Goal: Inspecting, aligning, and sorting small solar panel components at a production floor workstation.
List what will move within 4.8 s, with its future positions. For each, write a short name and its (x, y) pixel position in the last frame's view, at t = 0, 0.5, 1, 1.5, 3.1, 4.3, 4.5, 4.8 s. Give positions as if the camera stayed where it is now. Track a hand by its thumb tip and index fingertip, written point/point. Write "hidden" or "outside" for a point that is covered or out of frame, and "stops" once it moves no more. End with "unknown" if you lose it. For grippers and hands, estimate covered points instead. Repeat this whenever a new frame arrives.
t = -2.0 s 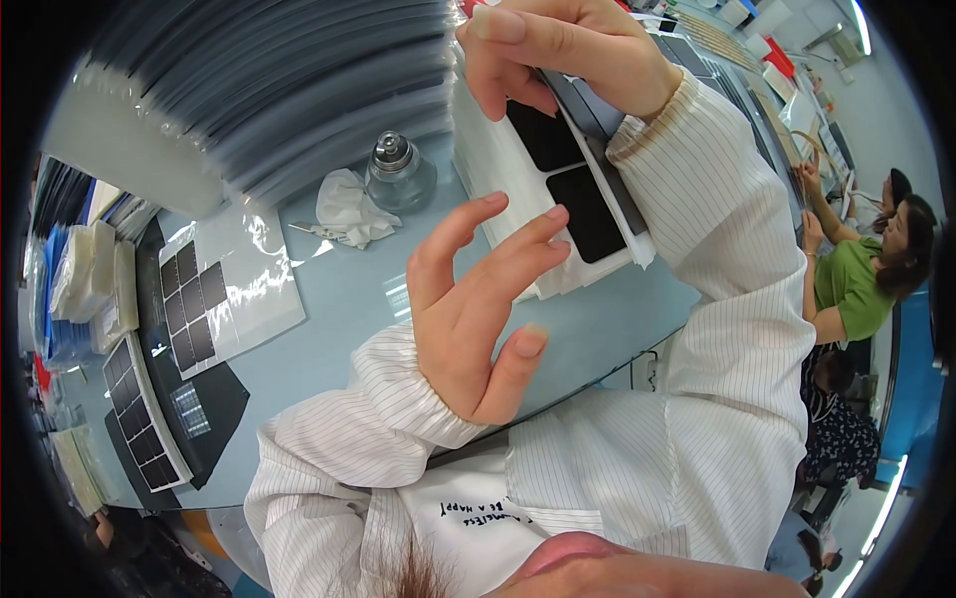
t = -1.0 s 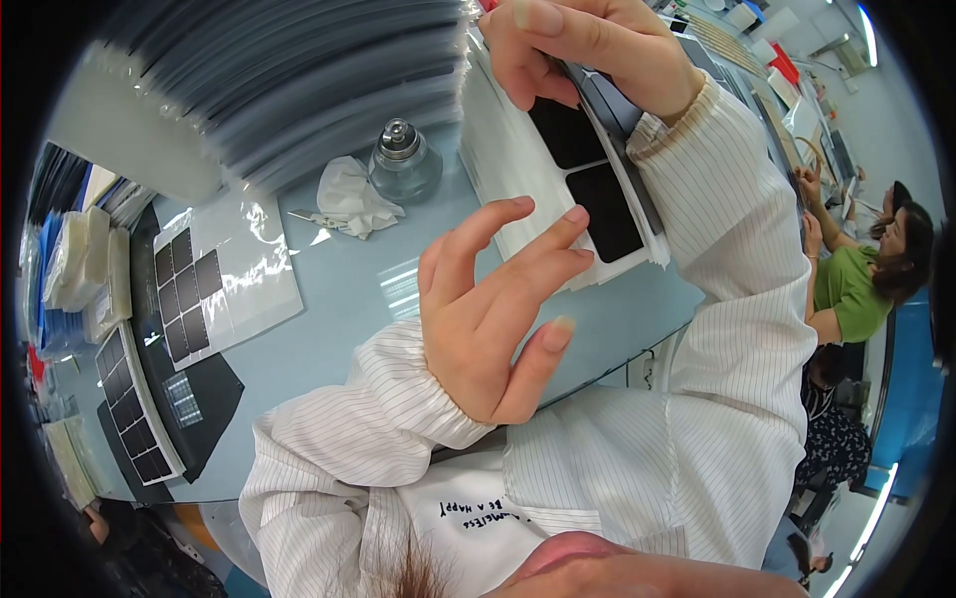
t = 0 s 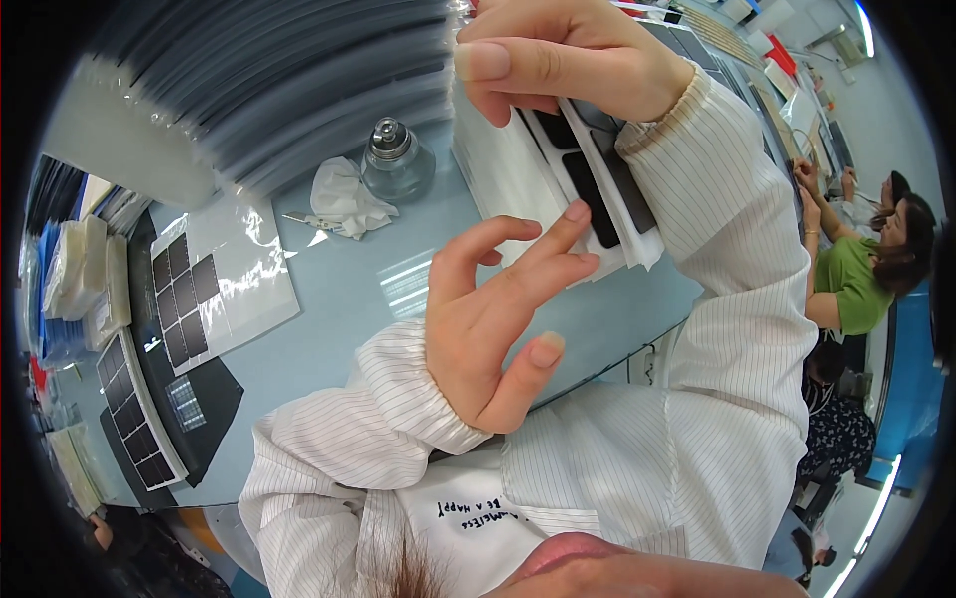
batch of black solar panel sheets: (609, 138) (608, 131) (607, 135) (613, 131) (612, 135) (612, 129) (623, 132) (639, 125)
left hand: (554, 332)/(579, 255) (556, 332)/(580, 254) (553, 322)/(564, 252) (578, 342)/(602, 247) (570, 345)/(592, 260) (576, 356)/(605, 269) (562, 351)/(594, 263) (488, 84)/(550, 119)
right hand: (467, 34)/(522, 117) (479, 23)/(512, 111) (485, 14)/(517, 109) (464, 83)/(505, 116) (430, 67)/(500, 118) (483, 138)/(497, 114) (488, 33)/(505, 108) (504, 3)/(529, 96)

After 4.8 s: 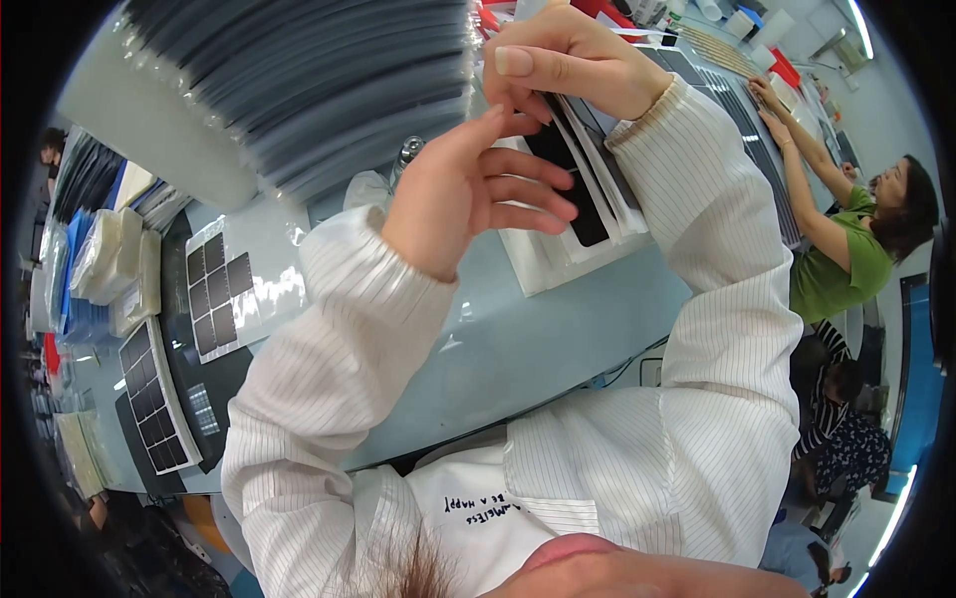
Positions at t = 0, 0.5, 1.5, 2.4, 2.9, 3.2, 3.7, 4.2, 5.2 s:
batch of black solar panel sheets: (600, 132) (621, 120) (472, 147) (300, 333) (307, 321) (252, 324) (171, 382) (167, 390) (163, 393)
left hand: (491, 109)/(544, 136) (577, 103)/(557, 121) (184, 137)/(253, 81) (240, 405)/(198, 374) (232, 401)/(229, 381) (207, 411)/(201, 390) (179, 463)/(181, 456) (176, 463)/(179, 455) (181, 456)/(204, 468)
right hand: (492, 51)/(520, 117) (685, 79)/(640, 103) (715, 192)/(703, 177) (398, 346)/(386, 304) (406, 322)/(394, 278) (321, 308)/(296, 265) (148, 332)/(154, 315) (145, 342)/(145, 323) (158, 303)/(153, 286)

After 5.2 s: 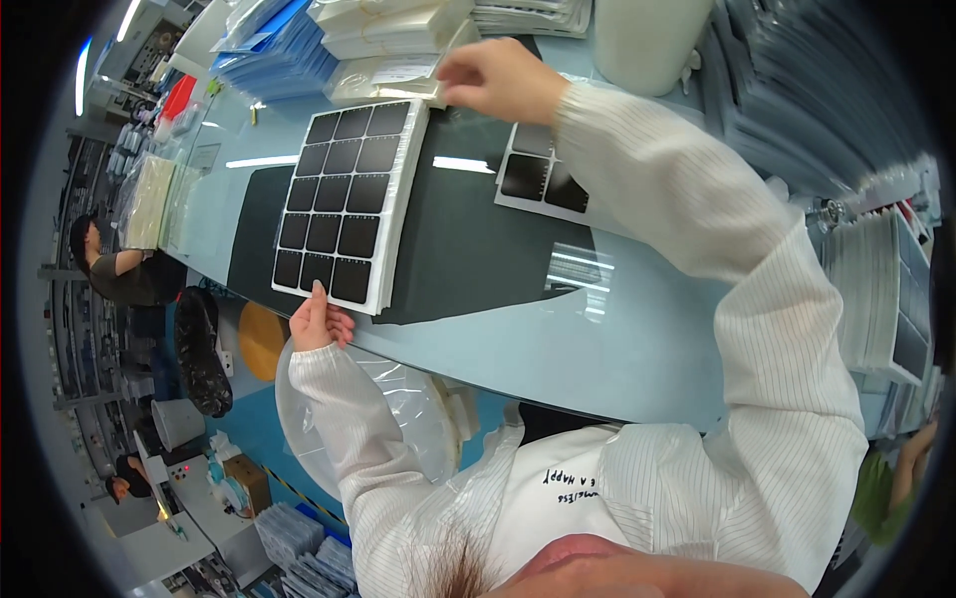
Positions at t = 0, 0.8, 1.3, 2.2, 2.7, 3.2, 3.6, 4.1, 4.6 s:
batch of black solar panel sheets: (336, 194) (335, 191) (364, 383) stops
partial solar panel with seven cells: (541, 167) (541, 167) (581, 162) (599, 130) (597, 120) (555, 162) (539, 213) (535, 206) (534, 207)
translucent plastic film sheet: (642, 143) (642, 143) (612, 184) (601, 174) (580, 165) (436, 205) (318, 207) (330, 202) (331, 212)
left hand: (315, 277)/(335, 306) (306, 266)/(321, 304) (490, 188)/(481, 173) (467, 135)/(461, 129) (528, 160)/(495, 143) (331, 209)/(325, 198) (285, 252)/(266, 258) (289, 282)/(289, 275) (305, 269)/(304, 248)
right hand: (444, 95)/(442, 74) (649, 240)/(648, 206) (649, 236)/(650, 228) (643, 176)/(638, 165) (658, 166)/(654, 155) (649, 187)/(646, 176) (612, 230)/(603, 217) stops

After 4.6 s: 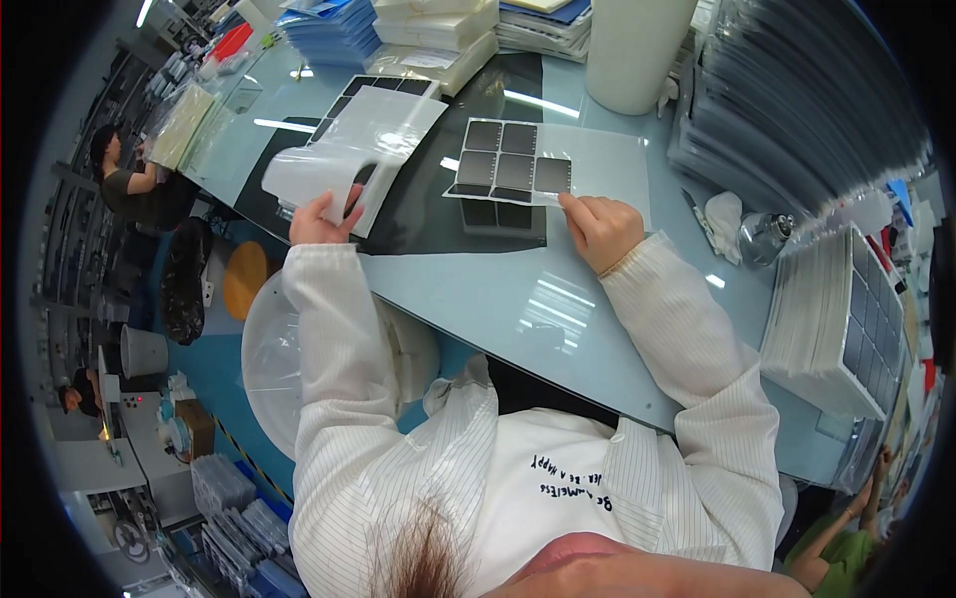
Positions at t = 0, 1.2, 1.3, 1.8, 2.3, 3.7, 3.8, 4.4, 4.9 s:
batch of black solar panel sheets: (871, 321) (871, 321) (871, 321) (871, 321) (871, 321) (871, 321) (871, 321) (855, 344) (855, 337)
partial solar panel with seven cells: (512, 169) (515, 166) (515, 166) (516, 167) (513, 166) (539, 139) stops
left hand: (316, 197)/(319, 185) (299, 189)/(296, 183) (300, 190)/(296, 184) (303, 189)/(297, 186) (334, 211)/(308, 194) (784, 346)/(813, 341) (798, 351)/(832, 347) (811, 382)/(844, 362) (803, 383)/(837, 359)
right hand: (571, 211)/(565, 201) (576, 214)/(570, 203) (575, 214)/(570, 202) (575, 214)/(570, 202) (574, 213)/(568, 202) (858, 261)/(857, 246) (855, 252)/(852, 240) (864, 264)/(851, 274) (871, 268)/(855, 278)

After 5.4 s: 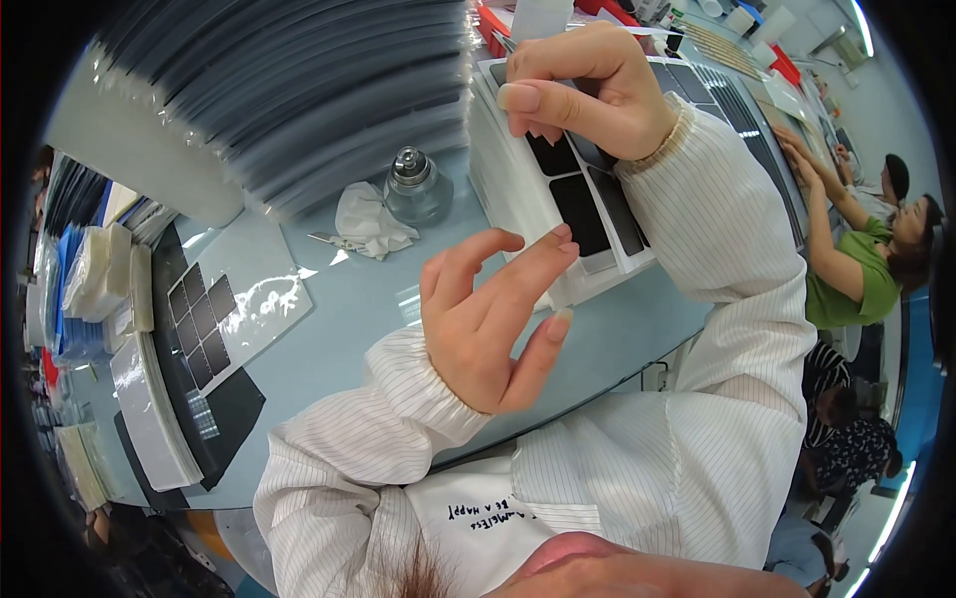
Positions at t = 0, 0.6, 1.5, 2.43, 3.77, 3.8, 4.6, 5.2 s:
batch of black solar panel sheets: (609, 179) (609, 179) (606, 160) (612, 187) (616, 192) (616, 192) (612, 186) (610, 183)
left hand: (541, 316)/(560, 249) (542, 321)/(562, 249) (550, 327)/(573, 262) (555, 328)/(574, 265) (560, 358)/(576, 287) (561, 358)/(579, 286) (557, 349)/(571, 287) (572, 363)/(589, 293)
right hand: (514, 102)/(525, 125) (514, 101)/(524, 132) (540, 85)/(538, 139) (524, 139)/(551, 153) (523, 189)/(536, 127) (523, 189)/(537, 127) (534, 187)/(534, 134) (541, 186)/(542, 133)

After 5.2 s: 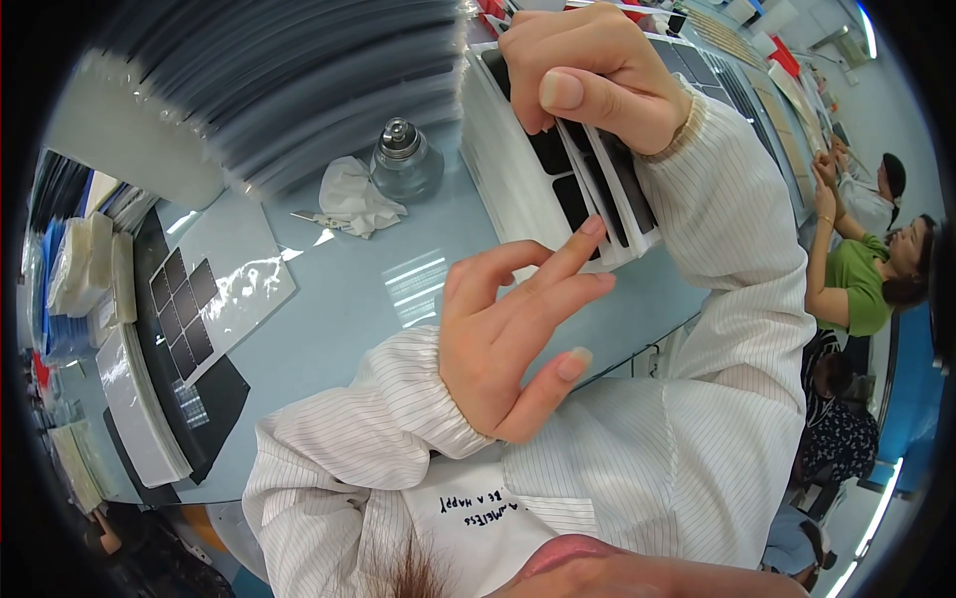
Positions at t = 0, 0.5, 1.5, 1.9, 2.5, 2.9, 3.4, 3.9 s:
batch of black solar panel sheets: (620, 161) (622, 162) (611, 144) (613, 146) (604, 168) (633, 162) (616, 101) (675, 99)
left hand: (575, 351)/(594, 276) (561, 338)/(576, 277) (564, 341)/(578, 276) (576, 351)/(590, 279) (594, 377)/(621, 282) (449, 84)/(500, 101) (559, 34)/(548, 62) (606, 21)/(589, 18)
right hand: (552, 159)/(550, 104) (551, 150)/(543, 107) (615, 151)/(562, 113) (603, 148)/(562, 113) (565, 113)/(553, 132) (603, 85)/(575, 127) (714, 37)/(641, 74) (738, 218)/(610, 125)

